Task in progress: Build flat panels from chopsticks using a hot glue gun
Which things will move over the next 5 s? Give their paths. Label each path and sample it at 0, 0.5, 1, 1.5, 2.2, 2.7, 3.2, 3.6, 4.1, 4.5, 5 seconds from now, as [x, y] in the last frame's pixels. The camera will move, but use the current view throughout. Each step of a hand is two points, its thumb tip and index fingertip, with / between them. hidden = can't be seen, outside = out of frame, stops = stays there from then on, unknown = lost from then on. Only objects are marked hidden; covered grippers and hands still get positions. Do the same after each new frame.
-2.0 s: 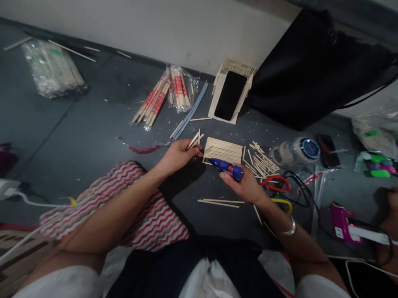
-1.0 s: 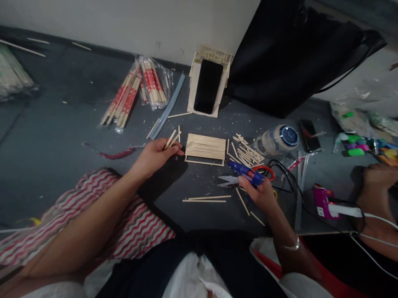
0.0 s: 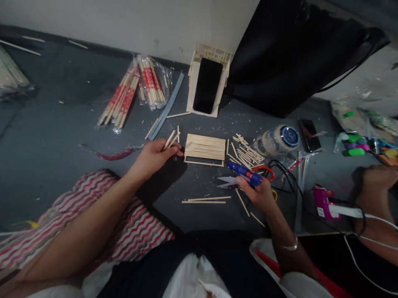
blue hot glue gun: [245, 173] [245, 173] [270, 169] [296, 125] [296, 136] stops
small bunch of bare chopsticks: [171, 140] [171, 140] [163, 132] [160, 127] [189, 157] [175, 141] [181, 149] stops
empty clear and red plastic wrapper: hidden hidden [155, 171] [168, 169] [171, 149] [168, 174] [173, 178] stops
left hand: [179, 148]/[181, 152] [178, 149]/[181, 152] [170, 139]/[174, 140] [165, 137]/[166, 134] [195, 168]/[195, 169] [182, 149]/[173, 159] [180, 156]/[179, 162] stops
right hand: [236, 178]/[240, 185] [237, 178]/[243, 187] [256, 175]/[265, 174] [284, 124]/[298, 131] [252, 158]/[250, 148] [222, 160]/[218, 161] [221, 160]/[219, 163] [222, 160]/[219, 160] [227, 162]/[226, 165] stops

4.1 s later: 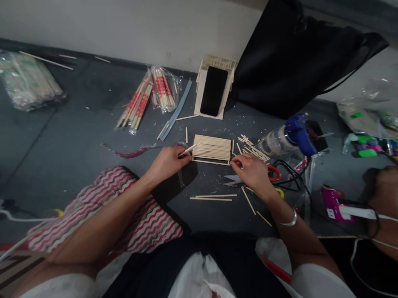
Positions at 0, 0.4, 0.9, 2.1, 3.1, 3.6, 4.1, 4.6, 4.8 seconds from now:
small bunch of bare chopsticks: [190, 149] [190, 150] [191, 150] [192, 149] [193, 149] [192, 148] [191, 149] [187, 141] [178, 133]
empty clear and red plastic wrapper: [182, 178] [182, 177] [183, 177] [181, 178] hidden hidden hidden [177, 174] [177, 168]
left hand: [190, 156]/[187, 162] [190, 156]/[187, 162] [190, 156]/[187, 163] [189, 156]/[189, 160] [191, 155]/[189, 160] [191, 155]/[186, 161] [191, 156]/[186, 161] [188, 147]/[185, 154] [182, 140]/[181, 146]
right hand: [233, 161]/[232, 165] [234, 161]/[231, 165] [234, 161]/[231, 166] [232, 161]/[231, 166] [231, 160]/[231, 166] [232, 160]/[232, 165] [231, 160]/[231, 165] [253, 150]/[251, 151] [294, 135]/[331, 119]

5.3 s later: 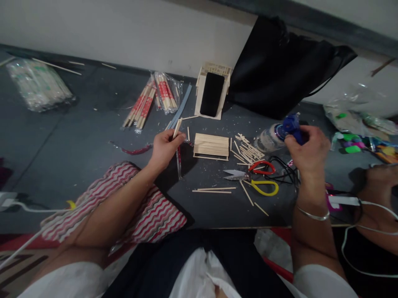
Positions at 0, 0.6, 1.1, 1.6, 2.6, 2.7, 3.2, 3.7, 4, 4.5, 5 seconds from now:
blue hot glue gun: [290, 128] [213, 155] [211, 156] [212, 156] [246, 158] [250, 163] [248, 162] [249, 162] [248, 162] [284, 151] [289, 129]
small bunch of bare chopsticks: [177, 128] [181, 132] [182, 132] [182, 132] [182, 132] [182, 132] [182, 132] [183, 132] [182, 132] [182, 131] [192, 132]
empty clear and red plastic wrapper: [179, 161] [179, 165] [179, 166] [179, 166] [179, 165] [179, 165] [179, 165] [179, 165] [179, 166] [180, 164] [189, 167]
right hand: [288, 137]/[295, 131] [213, 159]/[217, 167] [210, 161]/[211, 164] [209, 161]/[209, 162] [242, 163]/[245, 173] [245, 166]/[248, 176] [244, 166]/[247, 176] [245, 165]/[247, 176] [245, 165]/[248, 177] [274, 156]/[274, 160] [275, 131]/[289, 133]

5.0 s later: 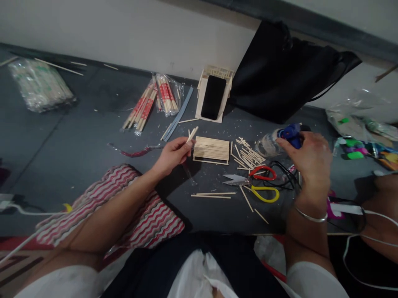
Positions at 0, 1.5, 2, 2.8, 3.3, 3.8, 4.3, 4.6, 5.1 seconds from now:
small bunch of bare chopsticks: [192, 136] [188, 148] [192, 151] [194, 152] [194, 151] [194, 150] [194, 150] [194, 151] [192, 148]
left hand: [195, 144]/[194, 146] [188, 154]/[182, 161] [190, 158]/[187, 162] [190, 158]/[188, 163] [190, 156]/[188, 162] [192, 156]/[188, 162] stops
right hand: [277, 136]/[290, 138] [231, 161]/[230, 166] stops

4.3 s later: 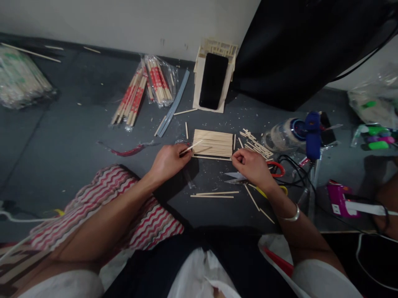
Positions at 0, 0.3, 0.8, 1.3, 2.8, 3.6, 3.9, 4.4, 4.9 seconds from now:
blue hot glue gun: [312, 132] [312, 132] [312, 132] [312, 132] [308, 129] [220, 158] [217, 158] [215, 157] [222, 155]
small bunch of bare chopsticks: [193, 146] [193, 147] [190, 144] [194, 144] [188, 133] stops
left hand: [190, 152]/[186, 160] [190, 152]/[186, 159] [192, 150]/[184, 158] [192, 150]/[183, 158] [185, 139]/[189, 143] stops
right hand: [234, 159]/[233, 162] [233, 158]/[233, 162] [232, 157]/[235, 163] [231, 156]/[233, 162] [295, 135]/[303, 136] [216, 166]/[213, 159] [213, 166]/[212, 158] [211, 165]/[211, 158] [216, 164]/[216, 157]

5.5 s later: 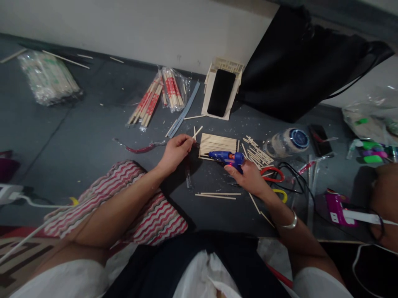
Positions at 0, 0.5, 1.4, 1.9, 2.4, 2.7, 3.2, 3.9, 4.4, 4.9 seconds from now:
blue hot glue gun: [228, 158] [263, 167] [257, 168] [304, 156] [298, 135] [305, 134] [304, 138] stops
small bunch of bare chopsticks: [196, 133] [203, 146] [204, 145] [171, 118] [163, 113] [156, 111] [165, 111] [176, 119] [135, 100] [146, 116]
empty clear and red plastic wrapper: [188, 174] [178, 177] [178, 178] [172, 156] [170, 151] [170, 151] [170, 152] [172, 159] [172, 151] [172, 151]
left hand: [194, 141]/[195, 144] [197, 148]/[194, 154] [197, 148]/[195, 155] [175, 125]/[174, 129] [169, 125]/[170, 126] [168, 124]/[163, 125] [172, 129]/[170, 131] [178, 133]/[177, 135] [145, 117]/[148, 114] [150, 124]/[143, 123]
right hand: [224, 166]/[222, 161] [258, 173]/[254, 173] [252, 174]/[250, 173] [290, 162]/[286, 161] [285, 137]/[299, 135] [290, 137]/[306, 136] [294, 147]/[300, 142] [251, 198]/[253, 202] [245, 173]/[245, 173] [250, 161]/[249, 164]

